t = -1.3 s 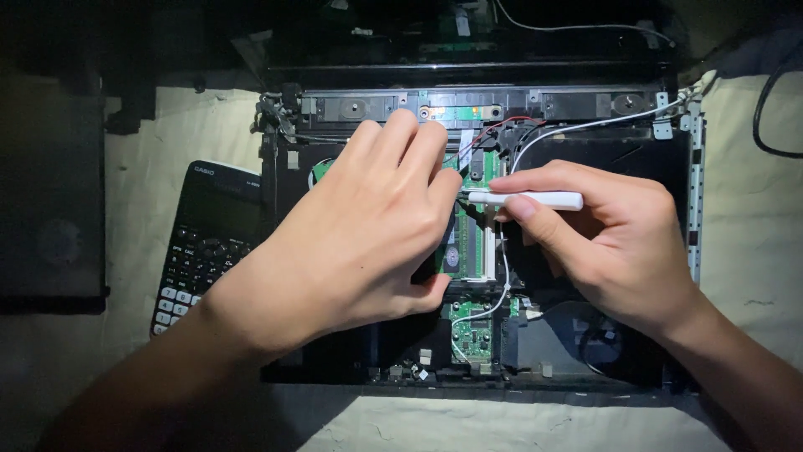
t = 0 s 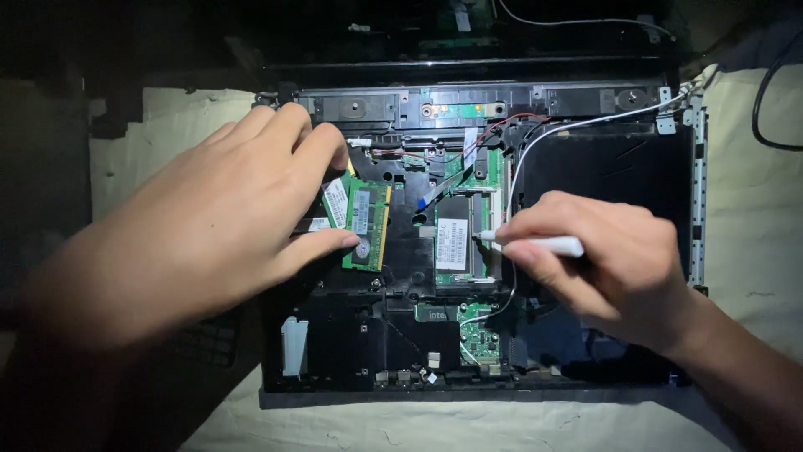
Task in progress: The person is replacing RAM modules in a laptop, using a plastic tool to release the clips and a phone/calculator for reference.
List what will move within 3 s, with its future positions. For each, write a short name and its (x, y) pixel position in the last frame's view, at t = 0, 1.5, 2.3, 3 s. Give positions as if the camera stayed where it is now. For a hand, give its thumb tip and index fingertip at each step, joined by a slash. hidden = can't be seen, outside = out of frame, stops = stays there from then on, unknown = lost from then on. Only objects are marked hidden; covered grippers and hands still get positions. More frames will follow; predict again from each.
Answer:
white pen-shaped tool: (532, 244) (537, 238) (531, 231) (459, 345)
green RAM module with round sticker: (366, 226) (336, 261) stops
green RAM module with white label: (336, 197) (290, 172) (416, 196) (389, 198)
left hand: (348, 248)/(328, 177) (317, 184)/(327, 161) (421, 183)/(428, 165) (389, 176)/(371, 169)
right hand: (512, 254)/(504, 234) (520, 250)/(510, 235) (514, 241)/(499, 214) (423, 359)/(442, 340)

